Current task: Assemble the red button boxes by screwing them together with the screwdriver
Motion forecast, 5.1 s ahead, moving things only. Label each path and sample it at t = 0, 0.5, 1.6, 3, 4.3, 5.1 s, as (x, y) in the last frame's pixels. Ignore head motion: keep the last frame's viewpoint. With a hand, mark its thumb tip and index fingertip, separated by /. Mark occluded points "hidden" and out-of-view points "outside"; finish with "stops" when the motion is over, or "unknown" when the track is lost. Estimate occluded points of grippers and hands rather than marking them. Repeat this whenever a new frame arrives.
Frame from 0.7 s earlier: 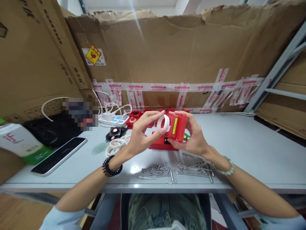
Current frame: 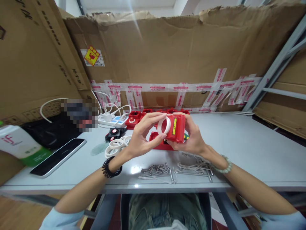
red button box cover with yellow label: (176, 128) (175, 129) (174, 128) (173, 127) hidden (177, 120)
white plastic ring: (164, 125) (164, 126) (164, 125) (164, 126) (165, 136) (171, 115)
left hand: (165, 136)/(167, 116) (164, 136)/(167, 117) (163, 133)/(166, 118) (163, 134)/(165, 117) (165, 144)/(165, 126) (117, 132)/(116, 129)

